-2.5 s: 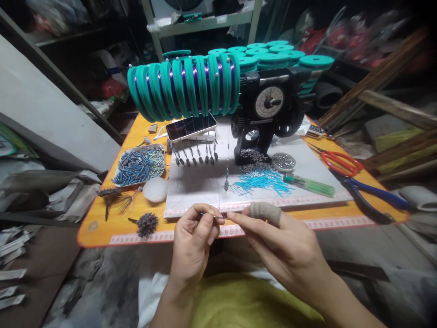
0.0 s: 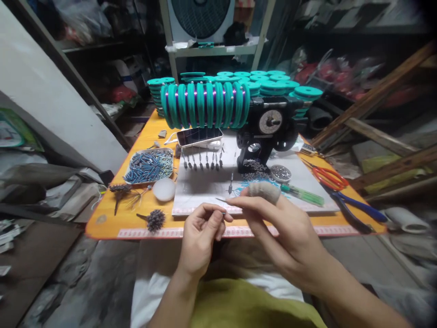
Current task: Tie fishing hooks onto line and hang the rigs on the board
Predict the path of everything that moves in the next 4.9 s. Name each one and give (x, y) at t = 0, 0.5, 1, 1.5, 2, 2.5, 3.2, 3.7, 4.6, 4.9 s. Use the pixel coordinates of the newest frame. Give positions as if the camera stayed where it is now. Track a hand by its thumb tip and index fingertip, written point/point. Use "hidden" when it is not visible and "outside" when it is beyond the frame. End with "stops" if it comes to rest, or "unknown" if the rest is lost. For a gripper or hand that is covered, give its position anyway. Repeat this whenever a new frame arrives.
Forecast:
pink-handled hook needle: (225, 201) (172, 209) (131, 216) stops
tiny metal swivel: hidden hidden hidden hidden hidden hidden hidden (251, 217) (251, 218) (250, 226)
left hand: (225, 208)/(225, 213) (238, 228)/(239, 205) unknown
right hand: (248, 217)/(228, 202) (98, 237)/(103, 239) (180, 208)/(155, 196) (243, 227)/(234, 219) (250, 226)/(246, 223) (277, 196)/(268, 190) (282, 179)/(278, 177) (259, 223)/(251, 217) (251, 231)/(249, 222) (258, 224)/(252, 226)

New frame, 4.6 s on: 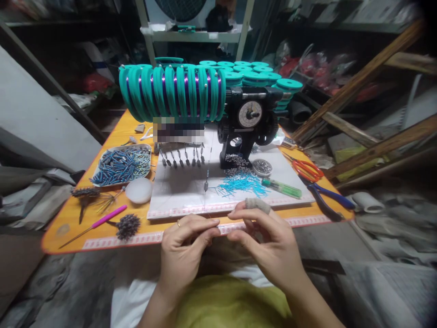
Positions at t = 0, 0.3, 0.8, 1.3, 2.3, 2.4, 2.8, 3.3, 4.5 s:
fishing line rig with sinker: (206, 185) (210, 185) (191, 186) (181, 187) (188, 185) (186, 184) stops
left hand: (219, 229)/(217, 225) (217, 230)/(217, 229) (189, 213)/(195, 210) (187, 215)/(192, 212) (192, 217)/(197, 212) (193, 216)/(197, 212) (189, 216)/(194, 212) stops
right hand: (228, 232)/(227, 221) (235, 224)/(230, 225) (236, 206)/(236, 205) (229, 222)/(221, 205) (243, 225)/(238, 204) stops

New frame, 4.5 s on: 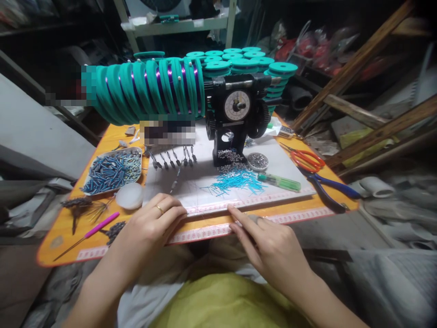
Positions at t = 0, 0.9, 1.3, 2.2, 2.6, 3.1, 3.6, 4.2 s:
fishing line rig with sinker: (173, 185) (208, 191) (198, 189) (187, 197) (185, 199) (188, 192) (184, 196) (202, 202)
tiny metal swivel: hidden (199, 235) (199, 234) hidden hidden (192, 239) (191, 241) (191, 255)
left hand: (181, 220)/(186, 216) (199, 231)/(193, 228) (195, 238)/(186, 233) (187, 243)/(181, 237) (197, 240)/(197, 240) (194, 240)/(190, 246) (192, 245)/(191, 244) (190, 254)/(190, 255)
right hand: (238, 226)/(232, 204) (205, 243)/(198, 231) (207, 240)/(200, 234) (203, 241)/(191, 238) (210, 241)/(194, 235) (261, 228)/(264, 208) (254, 278)/(243, 275) (240, 281)/(228, 256)

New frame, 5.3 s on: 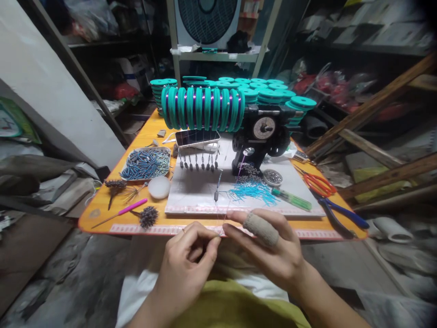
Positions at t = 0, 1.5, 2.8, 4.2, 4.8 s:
fishing line rig with sinker: (216, 195) (224, 199) (235, 201) (244, 206) (243, 204)
tiny metal swivel: hidden hidden (235, 252) (256, 255) (254, 258)
left hand: (218, 239)/(216, 248) (210, 243)/(218, 247) (236, 246)/(234, 250) (257, 256)/(261, 263) (249, 259)/(251, 269)
right hand: (236, 237)/(227, 227) (230, 258)/(223, 245) (254, 264)/(240, 254) (272, 268)/(275, 264) (276, 294)/(281, 283)

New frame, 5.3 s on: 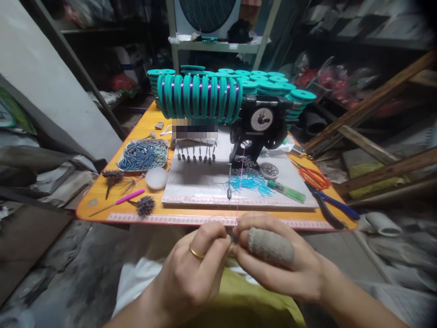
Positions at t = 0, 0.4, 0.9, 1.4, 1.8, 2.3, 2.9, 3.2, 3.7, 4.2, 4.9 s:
fishing line rig with sinker: (229, 193) (232, 193) (234, 194) (238, 195) (247, 195) (238, 193) (243, 195) (241, 195) (236, 183) (232, 195) (243, 187)
tiny metal swivel: (233, 240) hidden hidden hidden (251, 235) (251, 245) (247, 245) (242, 243) hidden hidden hidden
left hand: (224, 247)/(232, 250) (225, 250)/(235, 252) (223, 239)/(236, 235) (238, 240)/(238, 246) (249, 235)/(244, 243) (255, 241)/(256, 248) (240, 245)/(245, 252) (232, 247)/(239, 251) (221, 244)/(228, 252) (231, 232)/(220, 245) (225, 244)/(234, 245)
right hand: (241, 261)/(236, 238) (244, 246)/(233, 237) (242, 231)/(225, 223) (250, 237)/(234, 226) (266, 250)/(255, 242) (281, 266)/(271, 259) (266, 266)/(268, 263) (254, 250)/(250, 238) (233, 222)/(223, 211) (226, 256)/(226, 238) (234, 216)/(225, 217)

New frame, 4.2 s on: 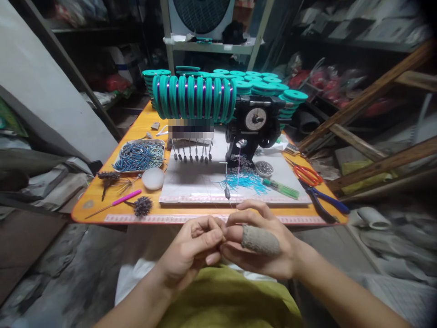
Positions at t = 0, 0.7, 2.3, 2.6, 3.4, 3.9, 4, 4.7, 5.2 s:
fishing line rig with sinker: (227, 193) (239, 184) (236, 195) (238, 181) (237, 183) (236, 194) (232, 195) (231, 193) (237, 189)
left hand: (226, 228)/(217, 242) (222, 241)/(230, 241) (229, 234)/(223, 248) (227, 242)/(235, 242) (226, 242)/(233, 240) (228, 233)/(219, 246) (230, 234)/(221, 249) (225, 233)/(217, 248) (220, 238)/(226, 243)
right hand: (223, 252)/(222, 235) (229, 213)/(221, 215) (231, 242)/(230, 234) (229, 211)/(221, 213) (229, 217)/(225, 218) (230, 253)/(229, 242) (232, 256)/(228, 243) (230, 252)/(233, 242) (232, 225)/(223, 227)

